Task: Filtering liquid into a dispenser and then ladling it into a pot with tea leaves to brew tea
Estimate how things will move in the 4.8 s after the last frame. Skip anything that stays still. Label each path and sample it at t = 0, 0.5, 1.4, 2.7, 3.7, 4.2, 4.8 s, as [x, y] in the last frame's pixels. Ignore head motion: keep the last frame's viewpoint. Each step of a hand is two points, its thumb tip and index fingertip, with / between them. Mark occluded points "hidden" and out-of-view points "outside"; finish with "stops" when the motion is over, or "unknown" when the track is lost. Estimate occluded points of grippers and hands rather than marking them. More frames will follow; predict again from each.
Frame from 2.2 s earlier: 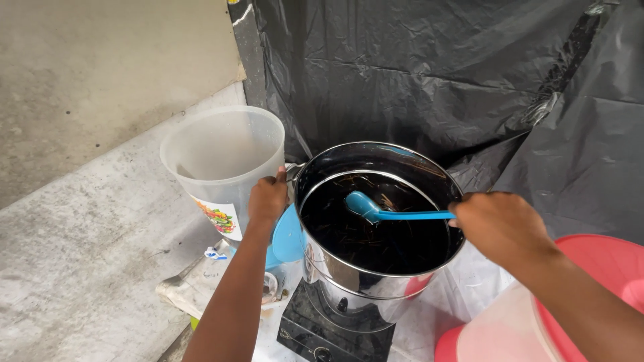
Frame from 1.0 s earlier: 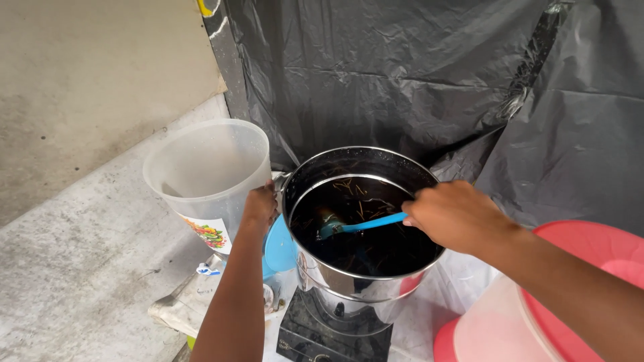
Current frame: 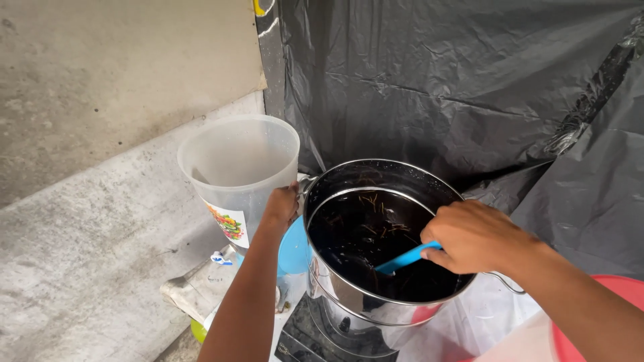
blue plastic ladle: [401, 261] [376, 253] [412, 233] [380, 238] [435, 256] [415, 281] [387, 238]
right hand: [429, 253]/[447, 255] [411, 248]/[414, 243] [439, 229]/[449, 247] [409, 237]/[416, 228] [452, 236]/[457, 253] [427, 271]/[451, 273] [409, 241]/[423, 240]

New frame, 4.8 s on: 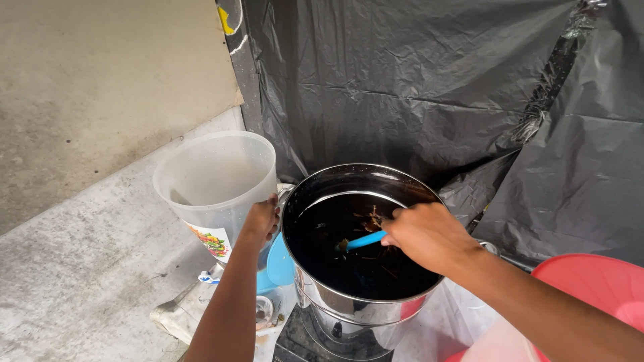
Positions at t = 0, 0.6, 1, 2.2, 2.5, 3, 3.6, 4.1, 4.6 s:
blue plastic ladle: [364, 240] [392, 231] [409, 260] [371, 230] [389, 232] [413, 268] [371, 268] [367, 237] [405, 241]
right hand: [385, 242]/[399, 239] [420, 234]/[430, 243] [418, 244]/[426, 253] [398, 232]/[410, 235] [414, 228]/[425, 244] [425, 258]/[436, 261] [391, 266]/[393, 258] [405, 240]/[411, 246] [428, 242]/[440, 247]

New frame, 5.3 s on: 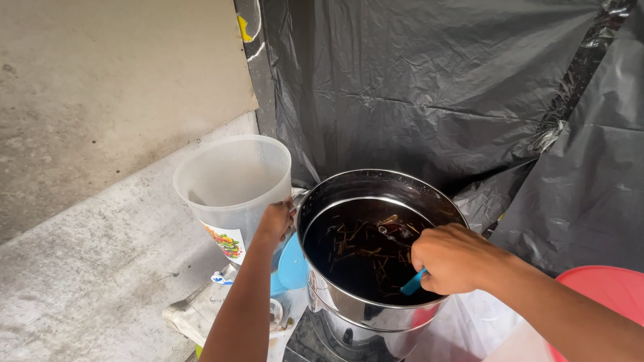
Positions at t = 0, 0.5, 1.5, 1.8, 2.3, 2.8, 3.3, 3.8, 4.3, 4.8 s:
blue plastic ladle: [413, 285] [375, 258] [426, 261] [422, 283] [386, 275] [382, 238] [413, 233] [429, 273] [401, 289] [377, 249]
right hand: [439, 273]/[441, 262] [398, 258]/[412, 260] [440, 251]/[449, 258] [430, 270]/[441, 273] [406, 272]/[424, 271] [416, 239]/[420, 233] [449, 231]/[460, 242] [441, 251]/[448, 271] [417, 287]/[437, 280] [404, 248]/[399, 243]

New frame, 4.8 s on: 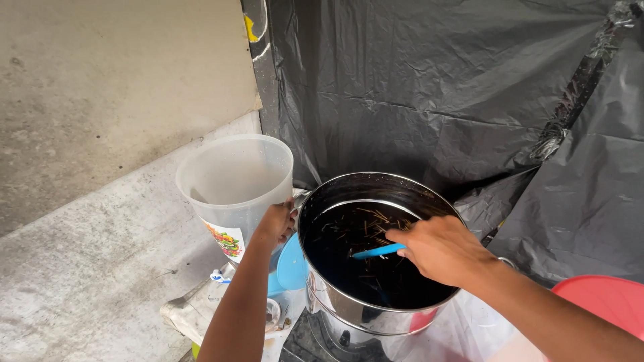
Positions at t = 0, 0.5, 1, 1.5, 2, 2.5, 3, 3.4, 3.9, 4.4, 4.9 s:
blue plastic ladle: [376, 251] [412, 245] [406, 264] [398, 287] [378, 250] [418, 243] [430, 278] [406, 287] [378, 247] [416, 241] [430, 284]
right hand: [403, 251]/[398, 246] [435, 243]/[446, 259] [430, 262]/[435, 281] [411, 287]/[429, 285] [401, 253]/[415, 262] [447, 243]/[455, 254] [440, 267]/[449, 274] [418, 278]/[429, 281] [404, 250]/[422, 259] [450, 240]/[462, 256] [462, 270]/[455, 283]

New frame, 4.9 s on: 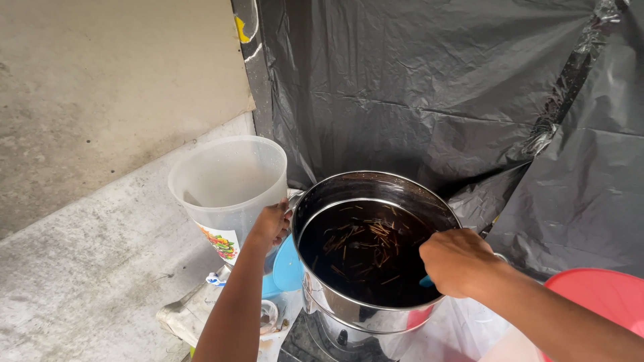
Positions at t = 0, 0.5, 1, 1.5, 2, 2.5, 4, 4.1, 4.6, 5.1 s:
blue plastic ladle: [426, 282] [387, 275] [386, 236] [419, 243] [425, 283] [386, 273] [421, 280] [414, 285] [375, 267] [388, 226]
right hand: [457, 267]/[450, 280] [403, 274]/[422, 274] [415, 239]/[424, 242] [441, 243]/[454, 251] [429, 273]/[444, 273] [401, 269]/[425, 272] [427, 271]/[440, 270] [427, 276]/[444, 273] [394, 267]/[413, 264] [418, 225]/[422, 214]

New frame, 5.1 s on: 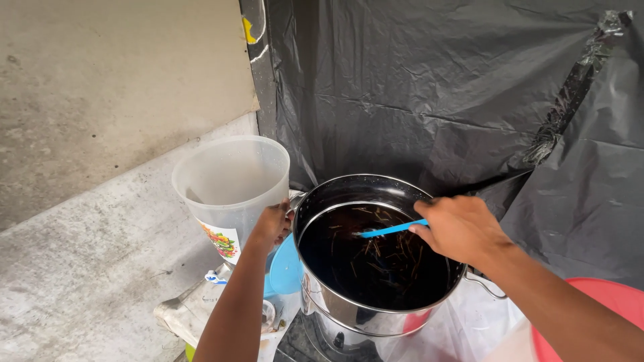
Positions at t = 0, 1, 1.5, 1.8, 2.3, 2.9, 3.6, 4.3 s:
blue plastic ladle: [389, 229] [429, 274] [392, 301] [372, 272] [388, 241] [427, 273] [377, 273] [389, 239]
right hand: [419, 230]/[423, 219] [442, 258]/[459, 269] [405, 293]/[434, 288] [388, 271]/[410, 265] [421, 241]/[437, 245] [439, 265]/[452, 271] [392, 270]/[415, 271] [417, 240]/[432, 248]

